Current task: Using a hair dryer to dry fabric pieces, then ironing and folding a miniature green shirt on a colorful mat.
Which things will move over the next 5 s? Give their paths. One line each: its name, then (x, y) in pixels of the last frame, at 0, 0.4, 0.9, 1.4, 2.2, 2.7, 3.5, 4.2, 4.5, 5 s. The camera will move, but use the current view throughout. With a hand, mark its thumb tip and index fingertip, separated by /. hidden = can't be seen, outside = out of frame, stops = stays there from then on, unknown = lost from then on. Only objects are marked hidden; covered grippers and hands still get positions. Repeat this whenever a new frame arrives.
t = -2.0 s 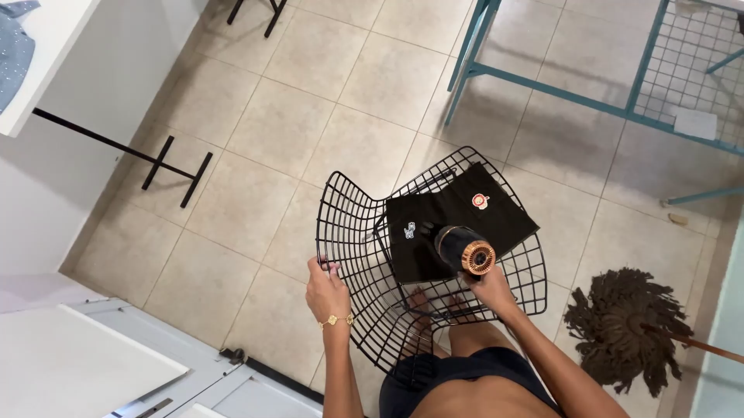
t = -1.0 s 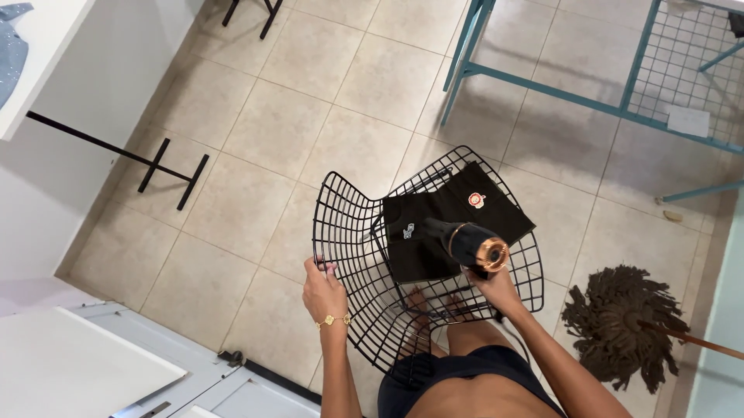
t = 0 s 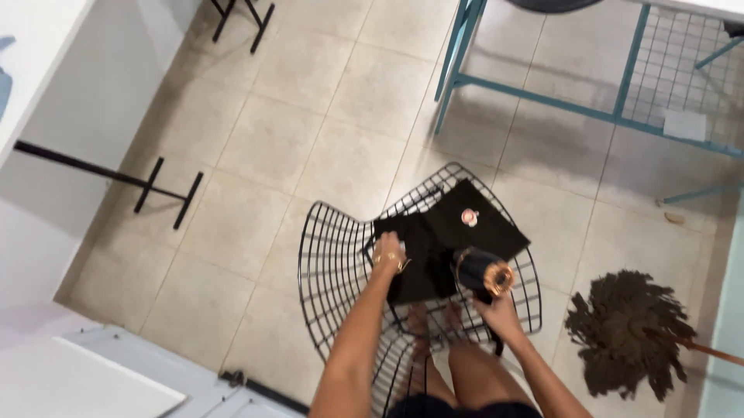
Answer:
black and copper hair dryer: (481, 273) (487, 263) (482, 259) (471, 254) (469, 243) (463, 248) (464, 241) (473, 246) (474, 245) (468, 261)
left hand: (403, 250)/(396, 237) (404, 239)/(390, 239) (394, 228)/(388, 227) (390, 227)/(391, 228) (390, 228)/(391, 227) (419, 270)/(412, 246) (401, 264)/(399, 237) (387, 242)/(385, 237) (382, 248)/(380, 245) (373, 254)/(375, 248)
right hand: (471, 300)/(476, 286) (475, 283)/(484, 265) (468, 279)/(469, 275) (459, 280)/(461, 267) (455, 263)/(458, 246) (457, 271)/(463, 256) (454, 265)/(457, 248) (463, 265)/(466, 252) (461, 264)/(465, 250) (459, 281)/(468, 261)

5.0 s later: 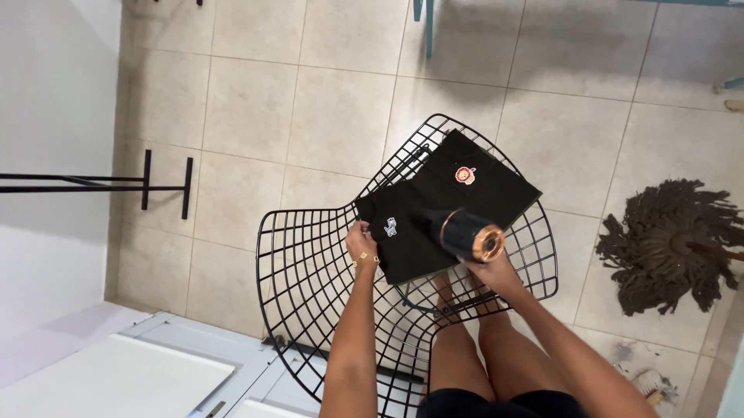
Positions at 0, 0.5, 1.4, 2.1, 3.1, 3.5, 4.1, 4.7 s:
black and copper hair dryer: (467, 236) (444, 240) (423, 240) (418, 249) (422, 248) stops
left hand: (368, 232)/(368, 226) (318, 230)/(323, 214) (293, 221)/(289, 222) stops
right hand: (459, 260)/(467, 236) (440, 258)/(447, 249) (425, 262)/(438, 249) (430, 263)/(438, 254) (426, 264)/(439, 253) stops

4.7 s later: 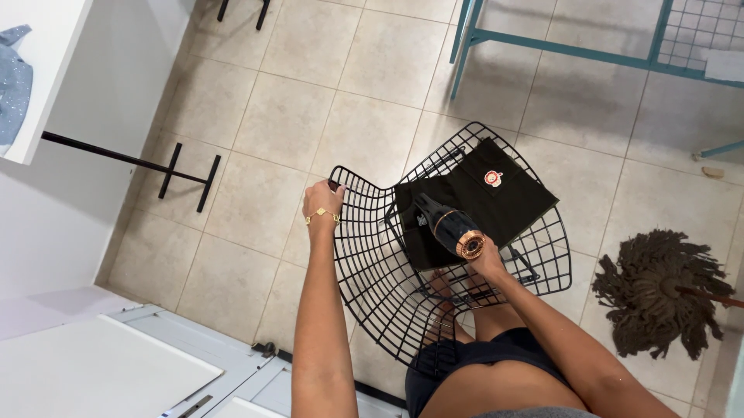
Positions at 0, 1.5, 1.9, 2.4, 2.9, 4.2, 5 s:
black and copper hair dryer: (455, 232) (454, 228) (466, 225) (470, 229) (509, 213) (515, 216) (523, 213)
right hand: (460, 246)/(470, 238) (461, 244)/(467, 228) (471, 244)/(478, 231) (478, 242)/(483, 237) (492, 224)/(513, 213) (501, 236)/(525, 208) (505, 234)/(524, 221)

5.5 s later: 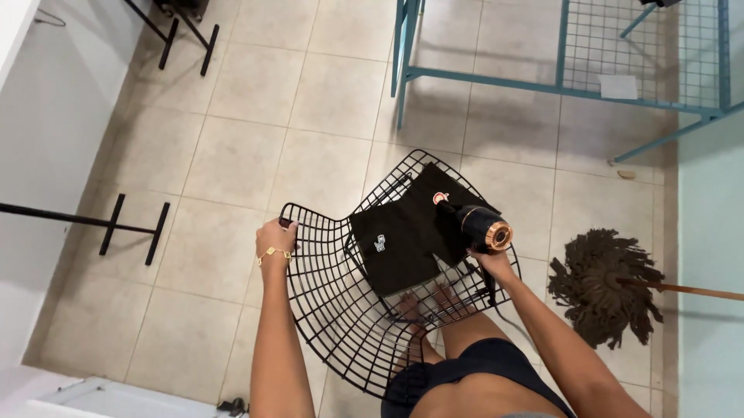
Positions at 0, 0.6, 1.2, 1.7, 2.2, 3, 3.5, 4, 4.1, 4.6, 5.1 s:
black and copper hair dryer: (482, 228) (482, 230) (482, 228) (488, 231) (494, 229) (504, 238) (514, 237) (529, 234) (529, 230) (526, 227) (512, 217)
right hand: (463, 252)/(478, 239) (468, 249)/(482, 236) (467, 251)/(479, 244) (479, 254)/(488, 248) (483, 249)/(495, 246) (491, 263)/(501, 263) (508, 265)/(518, 260) (516, 257)/(527, 257) (513, 257)/(524, 256) (504, 252)/(516, 253) (494, 240)/(502, 243)

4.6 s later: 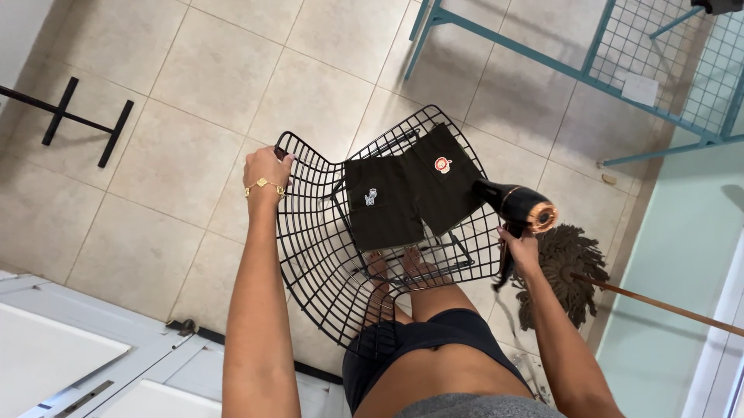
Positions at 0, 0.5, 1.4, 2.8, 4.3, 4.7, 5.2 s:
black and copper hair dryer: (522, 208) (513, 195) (502, 191) (467, 161) (465, 155) (469, 152) (469, 151)
right hand: (495, 227)/(504, 231) (490, 214)/(496, 218) (477, 214)/(484, 219) (447, 184)/(458, 183) (445, 179)/(456, 178) (449, 176)/(460, 175) (450, 175)/(461, 175)

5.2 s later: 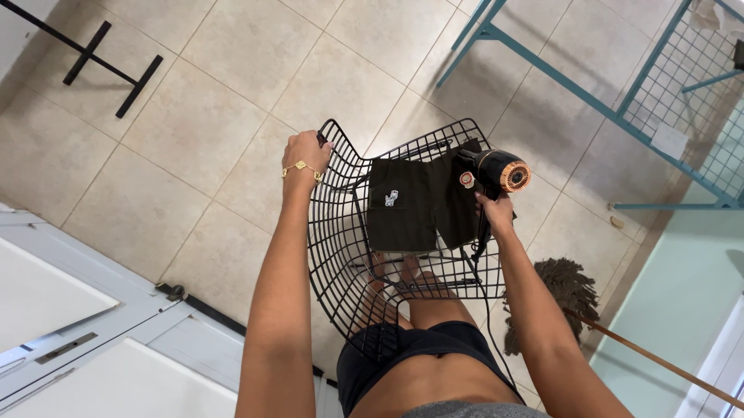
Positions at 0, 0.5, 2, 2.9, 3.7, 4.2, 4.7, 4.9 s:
black and copper hair dryer: (499, 171) (506, 168) (511, 166) (515, 166) (488, 194) (487, 197) (489, 203) (483, 209)
left hand: (325, 144)/(321, 151) (325, 143)/(320, 150) (325, 144)/(321, 151) (325, 143)/(320, 149) (326, 144)/(322, 150) (326, 144)/(322, 151) (326, 144)/(319, 147) (334, 130)/(320, 107)
right hand: (475, 191)/(485, 192) (481, 190)/(492, 189) (486, 187)/(497, 187) (489, 187)/(500, 186) (473, 218)/(483, 211) (473, 215)/(484, 211) (474, 216)/(486, 214) (470, 220)/(485, 217)

